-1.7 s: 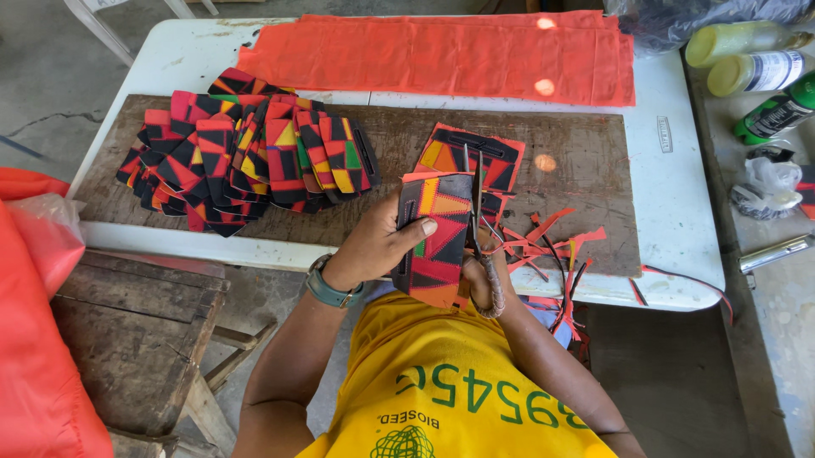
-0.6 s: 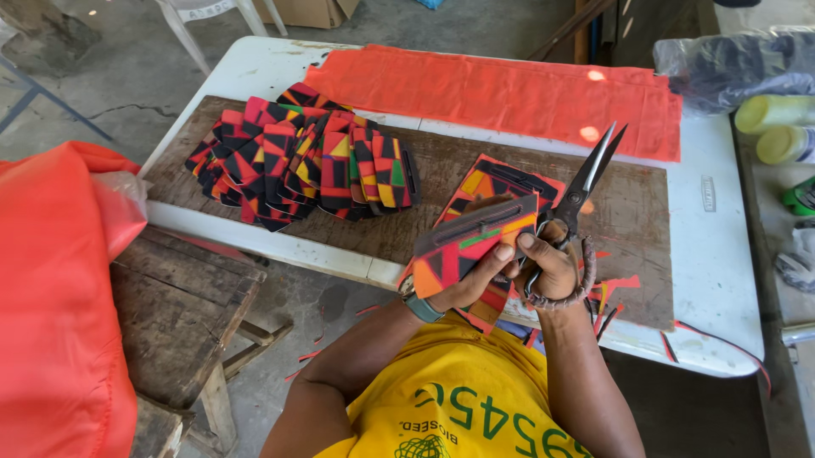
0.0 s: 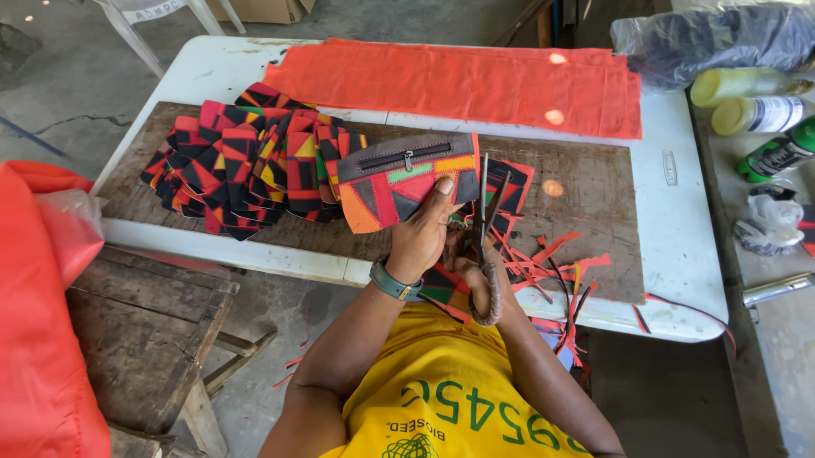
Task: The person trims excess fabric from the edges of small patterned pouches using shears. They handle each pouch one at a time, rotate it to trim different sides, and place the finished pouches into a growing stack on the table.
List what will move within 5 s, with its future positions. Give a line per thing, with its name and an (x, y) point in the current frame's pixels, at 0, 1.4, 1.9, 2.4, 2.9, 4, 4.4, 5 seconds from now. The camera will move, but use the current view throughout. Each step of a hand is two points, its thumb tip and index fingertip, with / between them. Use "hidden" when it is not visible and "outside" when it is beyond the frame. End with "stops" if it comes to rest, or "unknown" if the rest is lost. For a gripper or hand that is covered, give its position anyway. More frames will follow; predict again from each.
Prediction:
large black shears: (481, 235) (478, 236) (481, 237) (493, 232) (505, 232) (539, 226) (568, 229) (562, 229)
patchwork zipper pouch: (407, 181) (414, 186) (417, 172) (435, 193) (444, 203) (475, 215) (459, 198) (391, 174)
left hand: (444, 187)/(449, 181) (450, 189)/(456, 176) (450, 187)/(454, 176) (464, 204)/(468, 195) (472, 217)/(476, 209) (467, 230)/(465, 197) (454, 195)/(455, 184) (429, 209)/(413, 183)
right hand: (459, 265)/(453, 249) (460, 253)/(454, 246) (460, 252)/(453, 252) (470, 250)/(467, 248) (477, 245)/(470, 247) (499, 249)/(500, 246) (549, 235)/(530, 240) (541, 231)/(525, 236)

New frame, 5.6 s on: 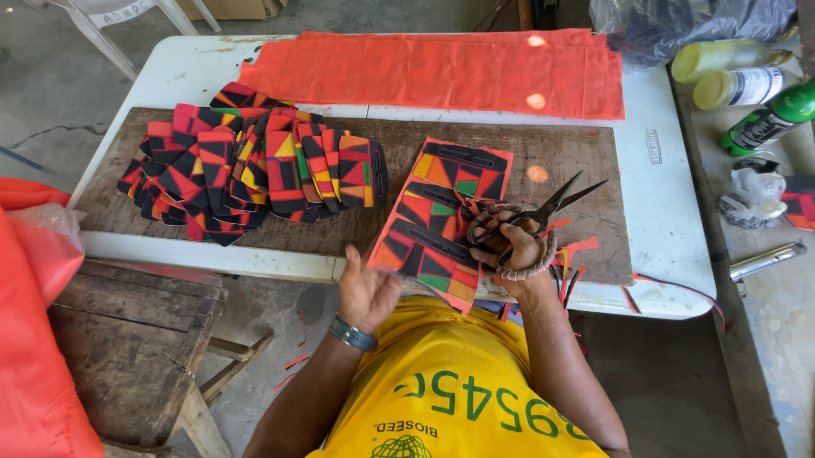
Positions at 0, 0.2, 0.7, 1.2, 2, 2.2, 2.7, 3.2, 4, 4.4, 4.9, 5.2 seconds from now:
large black shears: (540, 218) (541, 219) (596, 231) (481, 267) (481, 263) (490, 252) (493, 242) (494, 238) (479, 233) (495, 225) (517, 221) (472, 253)
patchwork zipper pouch: (424, 262) (432, 259) (474, 172) (442, 156) (444, 186) (454, 208) (452, 204) (450, 209) (435, 228) (416, 209) (401, 163) (386, 142)
orange sheet of patchwork pouch panels: (450, 198) (454, 199) (556, 172) (536, 167) (504, 219) stops
left hand: (352, 248)/(390, 229) (437, 282)/(441, 245) (469, 184)/(467, 184) (445, 166)/(452, 149) (446, 201)/(453, 180) (453, 220)/(462, 197) (450, 218)/(459, 195) (445, 220)/(458, 199) (428, 238)/(443, 219) (414, 222)/(422, 207) (422, 219)/(425, 187) (416, 200)/(414, 169)
right hand: (507, 226)/(504, 218) (506, 227)/(503, 219) (558, 238)/(552, 231) (479, 294)/(463, 294) (469, 284)/(461, 295) (472, 262)/(462, 272) (482, 257)/(460, 255) (485, 257)/(457, 245) (464, 247)/(443, 242) (480, 241)/(470, 248) (467, 247)/(472, 241) (451, 282)/(442, 265)

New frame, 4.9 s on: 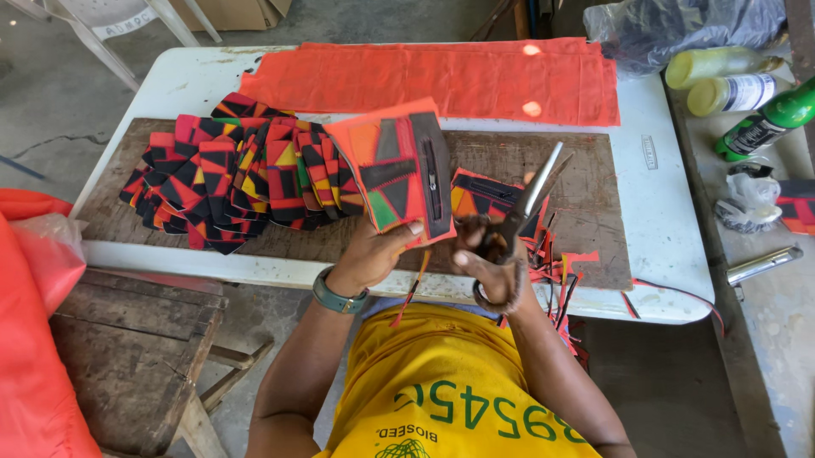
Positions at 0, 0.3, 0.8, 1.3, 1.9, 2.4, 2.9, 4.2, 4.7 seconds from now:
large black shears: (512, 229) (468, 261) (458, 258) (461, 255) (463, 259) (469, 260) (470, 257) (474, 253) (477, 251)
patchwork zipper pouch: (397, 174) (383, 154) (382, 152) (383, 150) (394, 168) (401, 177) (406, 178) (426, 212) (431, 228)
left hand: (419, 228)/(421, 196) (413, 210)/(410, 179) (419, 206)/(419, 183) (424, 203)/(424, 183) (413, 189)/(415, 176) (419, 200)/(420, 188) (416, 199)/(419, 180) (429, 224)/(433, 214) (432, 237)/(438, 223)
right hand: (464, 255)/(469, 249) (449, 290)/(440, 273) (438, 273)/(438, 264) (444, 268)/(437, 268) (444, 273)/(440, 272) (448, 273)/(445, 272) (447, 274)/(444, 276) (458, 274)/(450, 272) (456, 268)/(449, 265)

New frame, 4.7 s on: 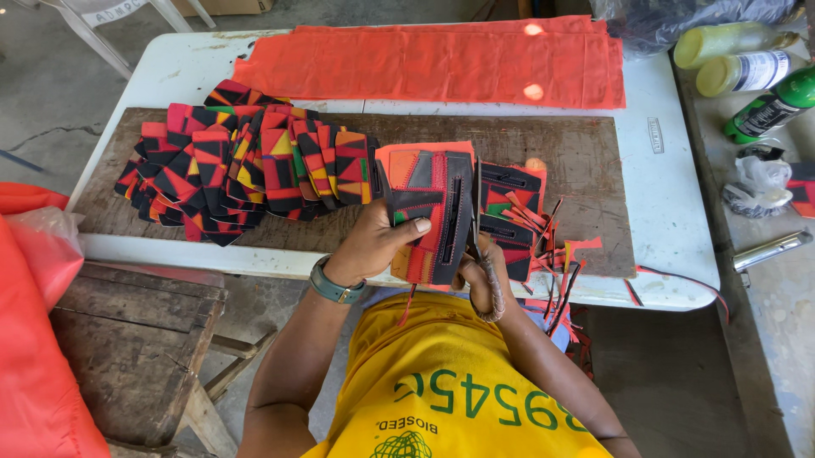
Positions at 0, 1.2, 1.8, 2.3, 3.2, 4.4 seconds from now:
large black shears: (476, 237) (678, 198) (510, 236) (476, 235) (479, 225) (503, 225)
patchwork zipper pouch: (428, 214) (566, 194) (408, 146) (406, 151) (415, 157) (439, 183)
left hand: (429, 223)/(435, 208) (463, 321)/(491, 278) (445, 172)/(449, 158) (443, 178)/(441, 155) (452, 178)/(459, 164) (462, 210)/(470, 195)
right hand: (454, 254)/(447, 251) (621, 210)/(606, 173) (483, 263)/(470, 244) (458, 256)/(453, 242) (457, 239)/(456, 248) (481, 244)/(482, 254)

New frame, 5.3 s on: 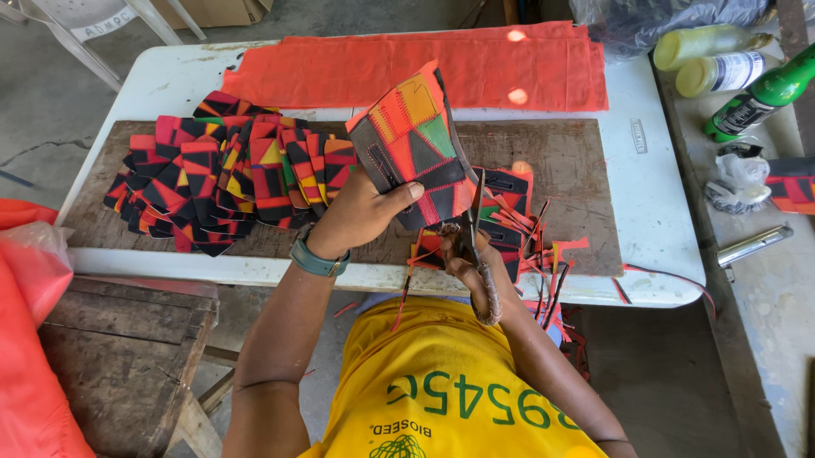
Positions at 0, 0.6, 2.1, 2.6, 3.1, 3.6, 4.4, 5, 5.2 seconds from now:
large black shears: (471, 242) (477, 245) (472, 242) (475, 238) (481, 235) (485, 230) (496, 227) (537, 190) (519, 207)
patchwork zipper pouch: (414, 150) (416, 154) (430, 171) (434, 179) (444, 200) (448, 212) (444, 225) (436, 218) (399, 182)
left hand: (421, 187)/(424, 164) (423, 190)/(424, 163) (429, 178)/(433, 164) (434, 189)/(438, 177) (444, 205)/(446, 196) (443, 200)/(442, 175) (446, 210)/(452, 181) (487, 227)/(486, 207) (439, 183)/(443, 188)
right hand: (451, 263)/(444, 243) (458, 262)/(450, 258) (454, 264)/(452, 265) (454, 256)/(450, 265) (452, 251)/(453, 257) (458, 245)/(448, 239) (476, 246)/(471, 255) (484, 211)/(485, 205) (480, 230)/(470, 229)

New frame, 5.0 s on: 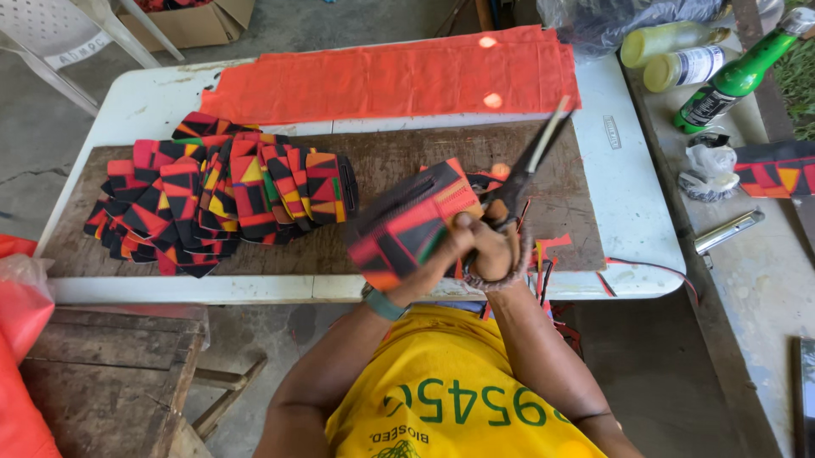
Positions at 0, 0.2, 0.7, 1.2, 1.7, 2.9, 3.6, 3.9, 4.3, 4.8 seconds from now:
large black shears: (512, 193) (496, 211) (447, 240) (449, 239) (450, 234) (470, 225) (522, 219) (526, 219) (542, 229) (458, 278)
patchwork zipper pouch: (414, 226) (375, 194) (366, 188) (369, 186) (377, 176) (403, 207) (326, 197) stops
orange sheet of patchwork pouch panels: (453, 222) (453, 222) (453, 222) (453, 222) (453, 222) (453, 222) (453, 222) (454, 203) (503, 200) (444, 123)
left hand: (463, 232)/(463, 213) (416, 192)/(422, 197) (417, 189)/(416, 182) (420, 188)/(419, 185) (421, 186)/(418, 175) (449, 218)/(450, 203) (407, 256)/(389, 243) (427, 233)/(426, 203) (466, 213)/(470, 200) (388, 152)/(385, 133)
right hand: (462, 217)/(463, 210) (460, 235)/(450, 235) (429, 261)/(426, 248) (432, 252)/(430, 256) (428, 248)/(426, 252) (443, 243)/(436, 249) (498, 226)/(494, 239) (502, 222)/(499, 232) (507, 235)/(506, 243) (451, 307)/(437, 290)

